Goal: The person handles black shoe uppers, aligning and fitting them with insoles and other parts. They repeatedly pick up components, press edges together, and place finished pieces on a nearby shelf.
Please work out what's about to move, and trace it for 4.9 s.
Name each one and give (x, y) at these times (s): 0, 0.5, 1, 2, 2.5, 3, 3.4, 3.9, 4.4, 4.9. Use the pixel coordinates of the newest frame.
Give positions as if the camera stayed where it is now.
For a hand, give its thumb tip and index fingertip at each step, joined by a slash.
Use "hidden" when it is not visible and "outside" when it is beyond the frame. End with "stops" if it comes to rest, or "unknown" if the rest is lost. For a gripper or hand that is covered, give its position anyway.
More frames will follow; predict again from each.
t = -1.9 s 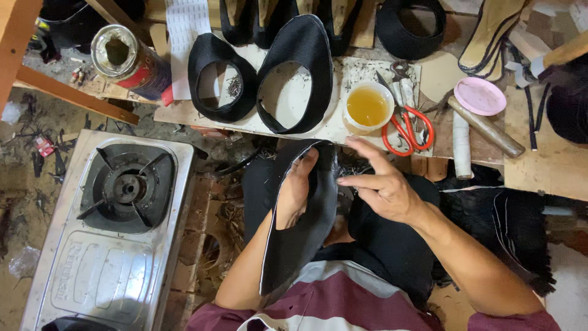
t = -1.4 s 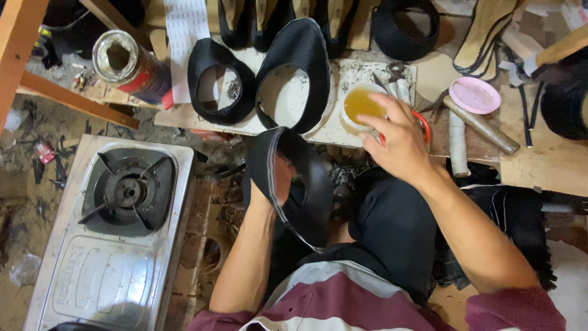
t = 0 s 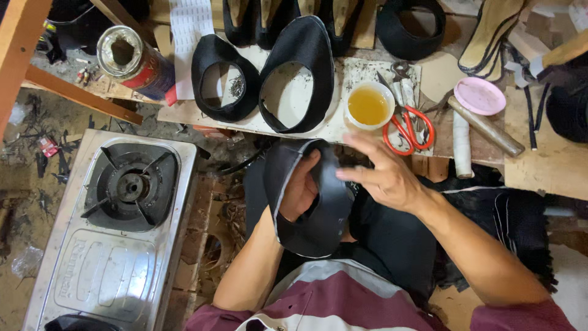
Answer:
black shoe upper: (324, 204) (319, 207) (311, 203) (314, 199) (291, 177) (305, 181) (301, 210) (302, 205) (302, 211) (290, 228)
left hand: (316, 154)/(321, 145) (321, 177)/(320, 187) (311, 176)/(309, 185) (317, 173)/(328, 169) (308, 186)/(319, 183) (320, 193)/(332, 191) (317, 186)/(328, 179) (310, 178)/(321, 178) (316, 184)/(329, 180) (293, 167)/(291, 153)
right hand: (360, 172)/(342, 171) (354, 164)/(354, 138) (351, 191)/(335, 178) (353, 195)/(347, 172) (359, 171)/(352, 157) (360, 201)/(343, 197) (360, 200)/(347, 198) (359, 199)/(345, 198) (366, 186)/(345, 192) (371, 153)/(366, 136)

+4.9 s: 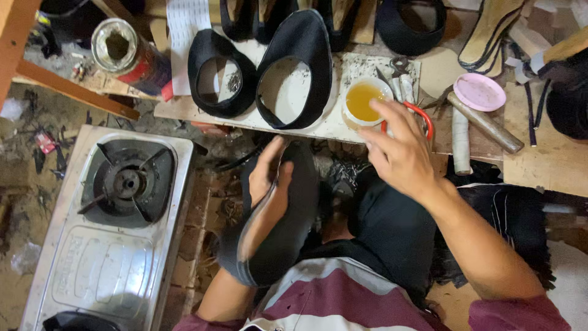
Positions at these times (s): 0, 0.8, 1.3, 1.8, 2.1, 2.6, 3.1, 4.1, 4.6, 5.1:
black shoe upper: (287, 225) (318, 187) (316, 188) (317, 183) (319, 185) (317, 187) (319, 192) (301, 146) (306, 138) (311, 138)
left hand: (290, 163)/(287, 149) (313, 160)/(324, 146) (312, 164)/(323, 147) (303, 152)/(310, 136) (313, 162)/(327, 163) (314, 164)/(327, 171) (324, 170)/(336, 182) (318, 162)/(327, 163) (323, 162)/(336, 160) (325, 161)/(336, 158)
right hand: (368, 149)/(364, 132) (352, 166)/(337, 151) (361, 165)/(344, 160) (355, 174)/(340, 168) (345, 168)/(343, 138) (353, 168)/(347, 152) (355, 183)/(335, 176) (364, 136)/(370, 119) (358, 181)/(336, 168) (359, 180)/(339, 178)

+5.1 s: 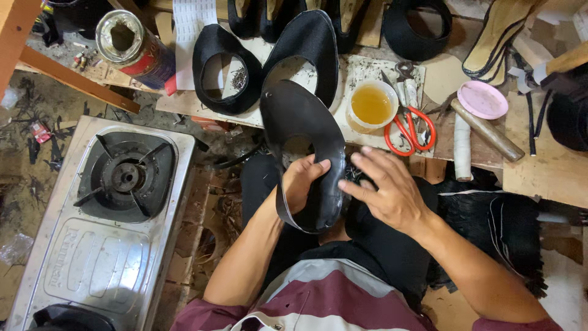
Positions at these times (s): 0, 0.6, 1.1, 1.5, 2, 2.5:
black shoe upper: (314, 140) (281, 147) (301, 141) (442, 123) outside outside
left hand: (327, 163)/(337, 161) (322, 154)/(330, 155) (329, 172)/(335, 164) (283, 190)/(287, 182) (290, 187)/(292, 179) (291, 188)/(293, 181)
right hand: (361, 184)/(341, 181) (330, 228)/(374, 176) (357, 202)/(389, 165) (490, 198)/(550, 178) outside outside

